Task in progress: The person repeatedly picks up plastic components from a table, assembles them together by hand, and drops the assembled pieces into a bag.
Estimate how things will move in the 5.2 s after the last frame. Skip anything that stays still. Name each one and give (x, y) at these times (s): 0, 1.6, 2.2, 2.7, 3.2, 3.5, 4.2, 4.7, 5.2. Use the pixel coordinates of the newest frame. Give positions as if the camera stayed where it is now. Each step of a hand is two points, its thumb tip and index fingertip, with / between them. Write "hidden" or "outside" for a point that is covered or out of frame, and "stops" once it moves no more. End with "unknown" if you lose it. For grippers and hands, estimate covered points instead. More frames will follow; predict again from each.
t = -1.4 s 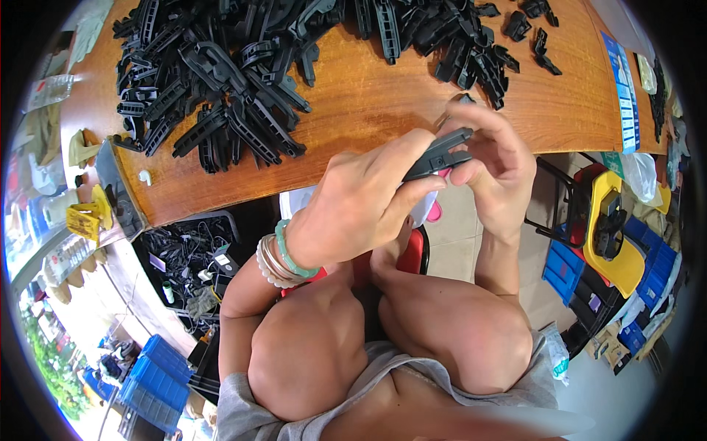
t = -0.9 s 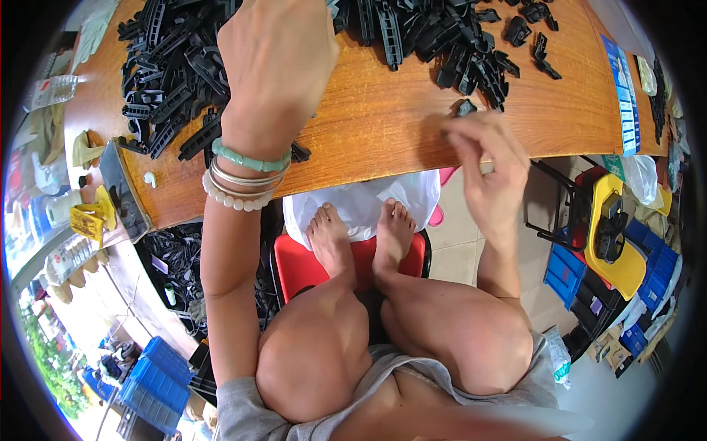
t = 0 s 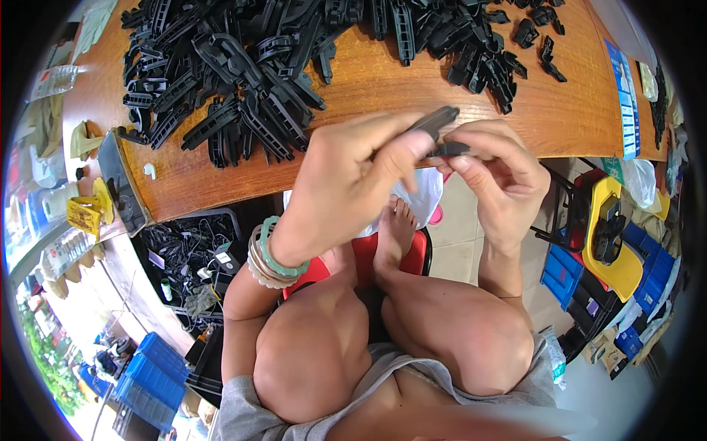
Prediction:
long black plastic lever: hidden hidden (444, 124) (443, 147) (446, 153) (451, 153) (430, 155) hidden hidden
small black plastic clip: (502, 98) (503, 92) (458, 148) (453, 167) (457, 171) (460, 167) (446, 164) hidden hidden
left hand: (422, 152)/(421, 125) outside (437, 135)/(443, 107) (430, 181)/(442, 124) (439, 189)/(443, 135) (439, 182)/(449, 136) (431, 188)/(437, 143) (306, 141)/(281, 95) (350, 120)/(365, 97)
right hand: (453, 161)/(455, 130) (501, 94)/(509, 86) (467, 146)/(464, 135) (444, 178)/(466, 117) (438, 192)/(460, 125) (449, 174)/(467, 132) (439, 169)/(451, 140) (476, 122)/(485, 111) (498, 112)/(504, 102)

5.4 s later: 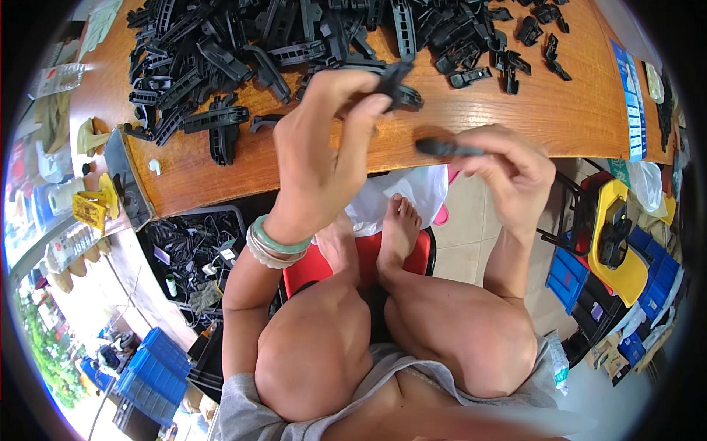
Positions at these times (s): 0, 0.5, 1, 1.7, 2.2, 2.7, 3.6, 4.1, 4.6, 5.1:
long black plastic lever: (387, 86) (444, 147) (445, 163) (442, 169) (392, 186) hidden hidden hidden hidden hidden
small black plastic clip: (446, 148) (459, 164) (460, 179) (459, 172) (400, 191) hidden hidden hidden hidden hidden
long black plastic lever: (398, 95) (398, 95) (398, 95) (398, 95) (402, 93) (373, 109) (435, 151) (436, 157) (436, 164) (438, 165)
small black plastic clip: (470, 77) (470, 77) (470, 77) (470, 77) (470, 77) (457, 138) (453, 168) (449, 177) (448, 178) (450, 171)
left hand: (381, 104)/(384, 89) (431, 179)/(438, 128) (437, 192)/(443, 145) (437, 192)/(444, 152) (386, 110)/(392, 86) (382, 116)/(375, 88) (428, 183)/(429, 131) (433, 198)/(434, 137) (430, 198)/(433, 146) (429, 188)/(440, 145)
right hand: (465, 148)/(467, 130) (451, 170)/(466, 139) (447, 184)/(465, 133) (452, 175)/(460, 145) (467, 118)/(466, 102) (468, 137)/(470, 123) (444, 169)/(471, 127) (440, 197)/(450, 129) (435, 189)/(452, 137) (443, 174)/(453, 144)

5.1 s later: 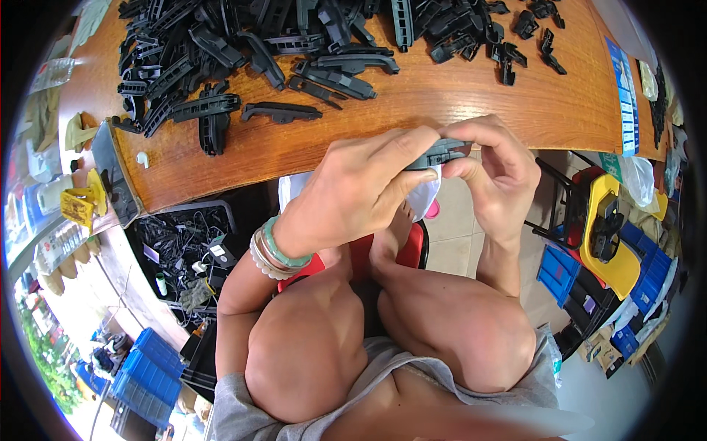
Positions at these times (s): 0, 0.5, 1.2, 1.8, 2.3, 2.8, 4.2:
long black plastic lever: (282, 111) (282, 111) (287, 120) (384, 108) (405, 139) (415, 140) (422, 151)
small black plastic clip: (316, 92) (316, 92) (310, 86) (381, 139) (427, 153) (436, 156) (441, 157)
left hand: (424, 176)/(436, 132) (424, 176)/(434, 136) (263, 126)/(264, 115) (364, 120)/(374, 107) (403, 166)/(399, 124) (410, 172)/(408, 123) (413, 175)/(409, 136)
right hand: (438, 163)/(449, 131) (438, 160)/(450, 132) (334, 101)/(331, 85) (406, 148)/(402, 127) (417, 156)/(429, 101) (414, 176)/(422, 103) (420, 166)/(428, 133)

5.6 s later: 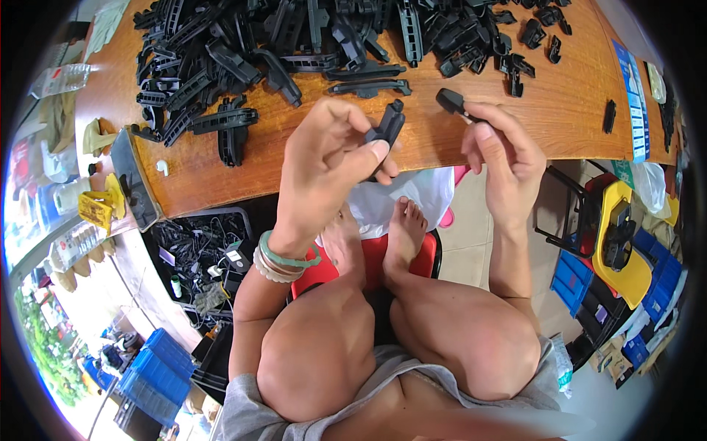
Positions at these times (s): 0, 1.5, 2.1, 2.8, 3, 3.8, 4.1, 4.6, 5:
long black plastic lever: (383, 130) (435, 159) (440, 173) (382, 182) hidden hidden hidden hidden hidden
small black plastic clip: (456, 106) (449, 176) (449, 182) (389, 184) hidden hidden hidden hidden hidden
long black plastic lever: (369, 87) (369, 87) (369, 87) (382, 85) (386, 121) (423, 145) (430, 156) (432, 165) (428, 163)
small black plastic clip: hidden (460, 63) (460, 63) (460, 63) (460, 66) (439, 160) (447, 176) (448, 174) (442, 172)
left hand: (380, 142)/(366, 127) (429, 195)/(426, 145) (423, 194)/(434, 156) (389, 106)/(377, 86) (398, 128)/(375, 105) (428, 181)/(422, 140) (426, 189)/(426, 141) (427, 187)/(430, 149) (426, 186)/(424, 148)
right hand: (478, 125)/(469, 101) (447, 182)/(464, 148) (442, 183)/(450, 151) (438, 142)/(436, 128) (472, 83)/(464, 67) (443, 164)/(451, 144) (441, 165)/(459, 122) (440, 175)/(447, 141) (434, 175)/(441, 144)

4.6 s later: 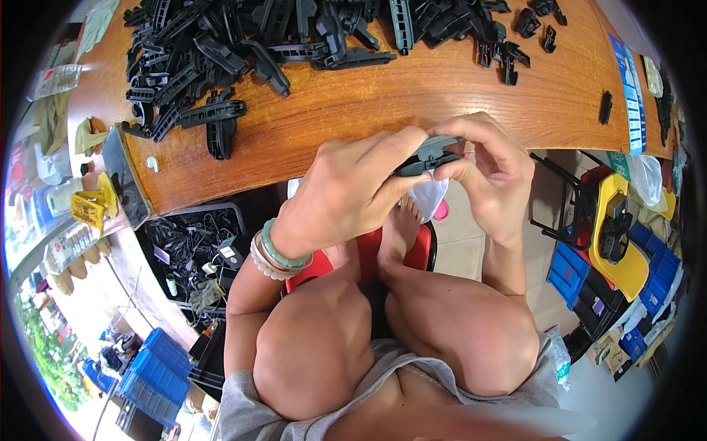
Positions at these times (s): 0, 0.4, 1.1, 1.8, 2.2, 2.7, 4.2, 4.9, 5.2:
long black plastic lever: (357, 60) (357, 60) (366, 99) (346, 89) (361, 96) (409, 112) (417, 151) hidden hidden
small black plastic clip: hidden hidden hidden hidden (481, 79) (414, 153) (434, 157) hidden hidden
long black plastic lever: (266, 67) (266, 67) (266, 67) (266, 67) (266, 67) (266, 67) (266, 67) (280, 66) (322, 76)
small black plastic clip: hidden hidden hidden (406, 80) (406, 80) (406, 80) (406, 80) (406, 80) (422, 76)
left hand: (420, 176)/(422, 137) (419, 175)/(416, 136) (349, 109)/(357, 90) (337, 91)/(361, 81) (352, 90)/(377, 98) (400, 113)/(400, 106) (423, 175)/(422, 133) (265, 80)/(269, 59) (316, 90)/(311, 77)
right hand: (433, 163)/(439, 129) (427, 163)/(433, 132) (455, 46)/(454, 27) (456, 93)/(462, 76) (471, 102)/(476, 83) (440, 150)/(441, 131) (435, 155)/(444, 128) (410, 115)/(414, 99) (419, 104)/(424, 85)

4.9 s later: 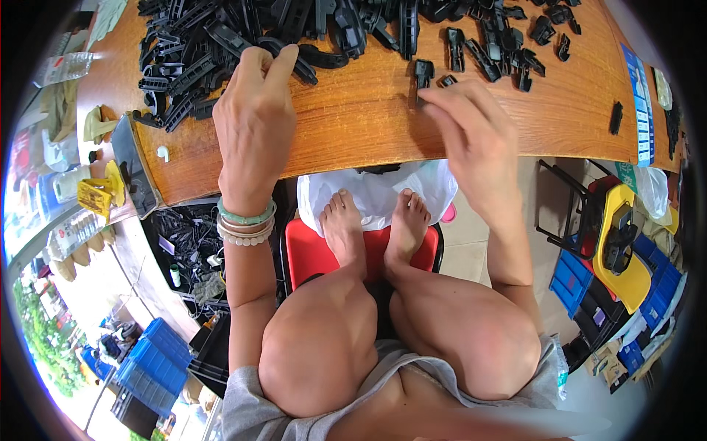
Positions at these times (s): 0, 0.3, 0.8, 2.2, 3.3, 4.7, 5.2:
long black plastic lever: (296, 64) (338, 75) (428, 122) (441, 157) (423, 165) hidden hidden
small black plastic clip: (422, 82) (435, 80) (433, 148) (449, 175) (440, 170) hidden hidden
long black plastic lever: (320, 57) (320, 57) (320, 57) (320, 57) (320, 57) (431, 128) (433, 148)
small black plastic clip: (450, 84) (450, 84) (450, 84) (450, 84) (450, 84) (441, 150) (449, 165)
left hand: (281, 77)/(285, 56) (331, 89)/(327, 76) (408, 115)/(417, 107) (430, 194)/(433, 139) (417, 182)/(419, 150) (428, 172)/(419, 121) (428, 181)/(424, 135)
right hand: (422, 117)/(427, 101) (431, 107)/(437, 88) (448, 157)/(443, 132) (438, 193)/(452, 130) (430, 178)/(435, 151) (444, 156)/(455, 136) (441, 167)/(452, 119)

